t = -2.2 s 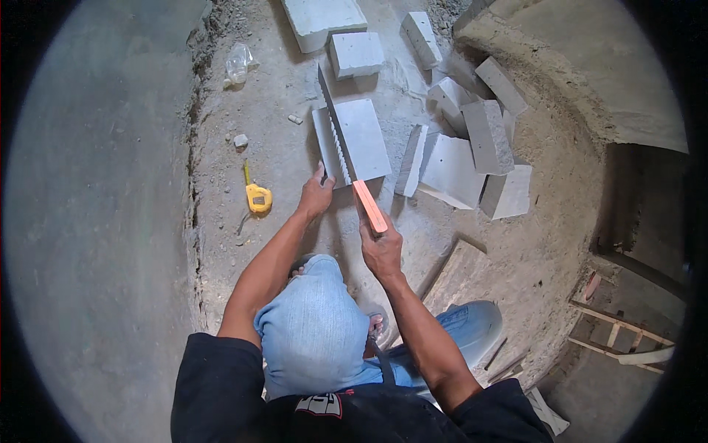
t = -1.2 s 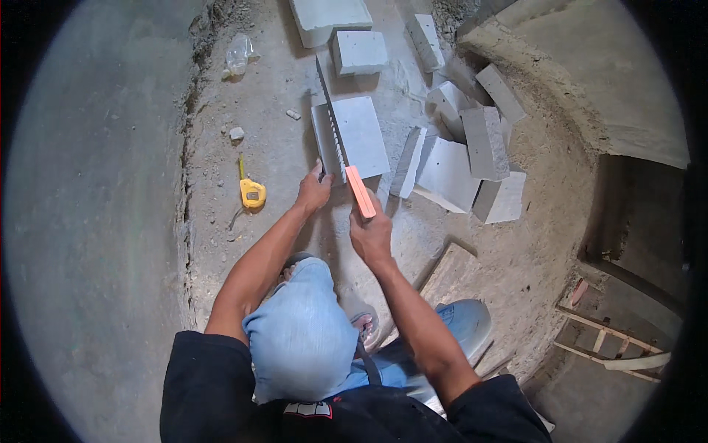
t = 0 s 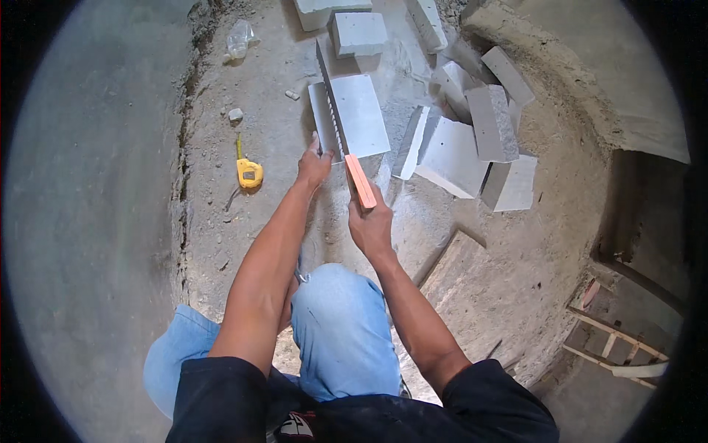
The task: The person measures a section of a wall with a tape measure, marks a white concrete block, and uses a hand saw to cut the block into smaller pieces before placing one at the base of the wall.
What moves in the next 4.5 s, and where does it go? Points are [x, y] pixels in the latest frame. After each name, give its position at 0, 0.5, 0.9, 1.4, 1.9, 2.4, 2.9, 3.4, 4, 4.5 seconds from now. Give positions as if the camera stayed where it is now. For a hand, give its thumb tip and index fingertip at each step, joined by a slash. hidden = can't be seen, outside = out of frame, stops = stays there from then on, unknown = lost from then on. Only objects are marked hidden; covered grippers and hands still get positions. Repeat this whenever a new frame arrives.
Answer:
hand saw with orange handle: [343, 142] [350, 141] [353, 167] [348, 155] [359, 166] [359, 167] [361, 178] [357, 160] [359, 165] [357, 147]
right hand: [355, 199]/[363, 177] [364, 201]/[369, 180] [366, 218]/[373, 194] [365, 219]/[371, 194] [371, 230]/[378, 203] [371, 229]/[377, 205] [373, 226]/[378, 200] [368, 218]/[373, 192] [376, 220]/[380, 193] [371, 212]/[374, 186]

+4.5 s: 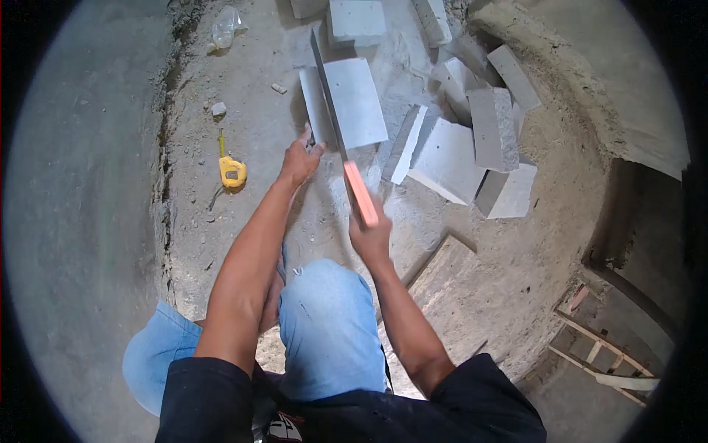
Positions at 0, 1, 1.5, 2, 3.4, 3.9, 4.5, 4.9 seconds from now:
hand saw with orange handle: [342, 147] [345, 161] [349, 175] [343, 139] [539, 277] [514, 250] [503, 240] [498, 224]
white concrete block: [344, 106] [344, 106] [344, 106] [344, 106] [364, 162] [357, 167] [309, 192] [337, 152]
left hand: [321, 143]/[306, 126] [325, 134]/[313, 121] [323, 130]/[311, 119] [322, 130]/[307, 117] [376, 137]/[368, 101] [344, 155]/[363, 119] [270, 182]/[294, 128] [296, 150]/[301, 101]
right hand: [354, 218]/[359, 191] [362, 227]/[367, 200] [361, 223]/[367, 196] [364, 212]/[369, 186] [511, 335]/[513, 331] [484, 312]/[483, 310] [477, 307]/[484, 293] [470, 301]/[478, 283]

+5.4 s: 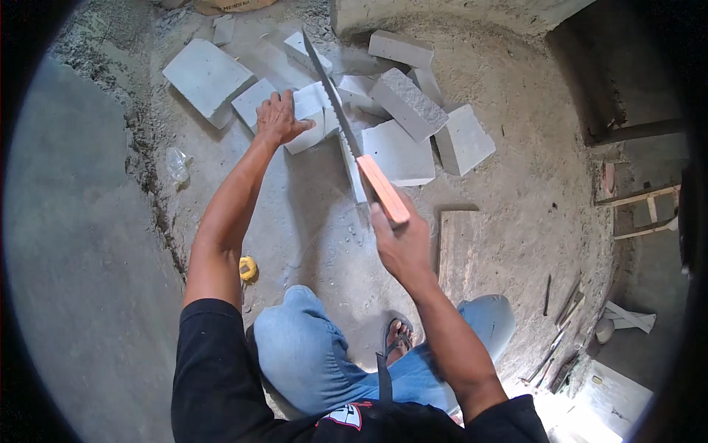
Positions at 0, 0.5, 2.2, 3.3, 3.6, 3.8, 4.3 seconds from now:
hand saw with orange handle: [354, 146] [341, 126] [338, 104] [337, 142] [341, 147] [335, 128] [324, 136]
left hand: [311, 126]/[287, 99] [313, 127]/[294, 88] [310, 128]/[294, 97] [307, 128]/[292, 97] [305, 129]/[292, 97] [310, 127]/[296, 94] [297, 138]/[285, 104]
right hand: [379, 210]/[387, 186] [359, 177]/[367, 158] [354, 154]/[358, 138] [353, 186]/[359, 164] [358, 194]/[363, 170] [354, 189]/[357, 164] [339, 193]/[346, 168]

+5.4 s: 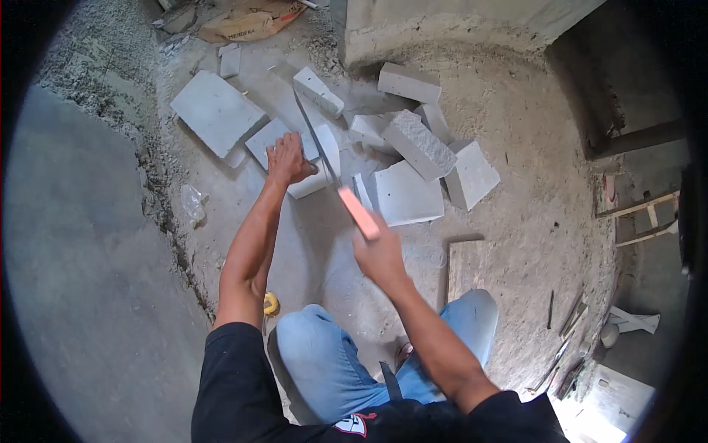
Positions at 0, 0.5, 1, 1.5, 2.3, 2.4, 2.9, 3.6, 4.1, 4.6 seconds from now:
hand saw with orange handle: [336, 179] [338, 183] [347, 222] [327, 180] [338, 208] [335, 175] [346, 220] [333, 177] [344, 226] [338, 174]
right hand: [359, 240]/[360, 215] [361, 247]/[362, 223] [363, 262]/[363, 243] [359, 242]/[359, 219] [359, 253]/[361, 229] [361, 240]/[362, 214] [362, 265]/[364, 241] [358, 247]/[360, 221] [363, 268]/[363, 243] [359, 238]/[360, 213]

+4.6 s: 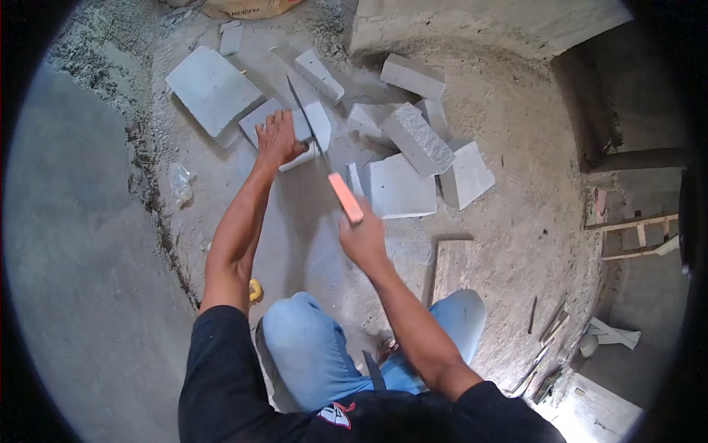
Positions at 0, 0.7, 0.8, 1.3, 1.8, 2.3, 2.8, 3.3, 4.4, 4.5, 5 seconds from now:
hand saw with orange handle: [327, 164] [323, 185] [327, 214] [322, 174] [324, 207] [311, 186] [326, 192] [331, 191] [326, 206] [323, 168] [326, 218]
left hand: [295, 145]/[286, 118] [289, 143]/[280, 119] [284, 145]/[274, 119] [291, 147]/[280, 117] [287, 149]/[275, 120] [286, 147]/[271, 118] [297, 147]/[283, 121] [294, 137]/[281, 112] stops
right hand: [345, 231]/[348, 205] [338, 242]/[343, 219] [339, 257]/[344, 234] [336, 235]/[338, 214] [341, 252]/[345, 227] [338, 249]/[338, 226] [345, 236]/[346, 215] [346, 239]/[347, 212] [340, 249]/[345, 231] [337, 227]/[341, 209] [339, 260]/[343, 235]

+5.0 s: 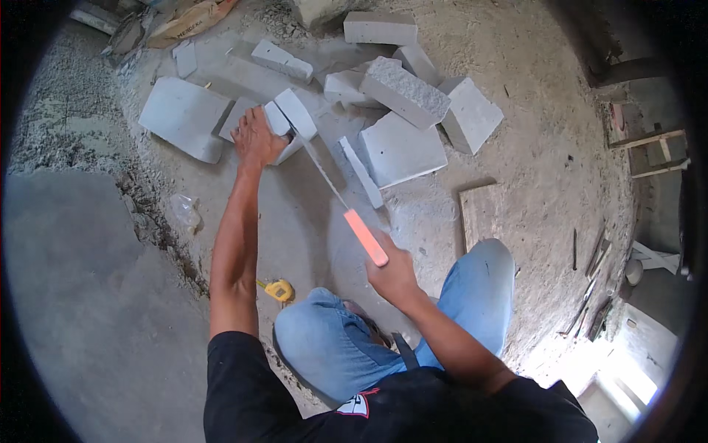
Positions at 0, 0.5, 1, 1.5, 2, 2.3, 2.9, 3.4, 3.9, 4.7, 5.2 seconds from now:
hand saw with orange handle: [342, 200] [331, 159] [329, 176] [337, 189] [326, 153] [325, 151] [328, 155] [344, 202] [331, 161] [338, 180] [341, 188]
right hand: [365, 241]/[363, 214] [359, 214]/[359, 190] [360, 218]/[358, 193] [363, 229]/[361, 204] [358, 212]/[354, 184] [361, 216]/[356, 188] [354, 211]/[353, 186] [363, 237]/[362, 214] [358, 220]/[357, 195] [360, 224]/[358, 199] [362, 228]/[361, 207]

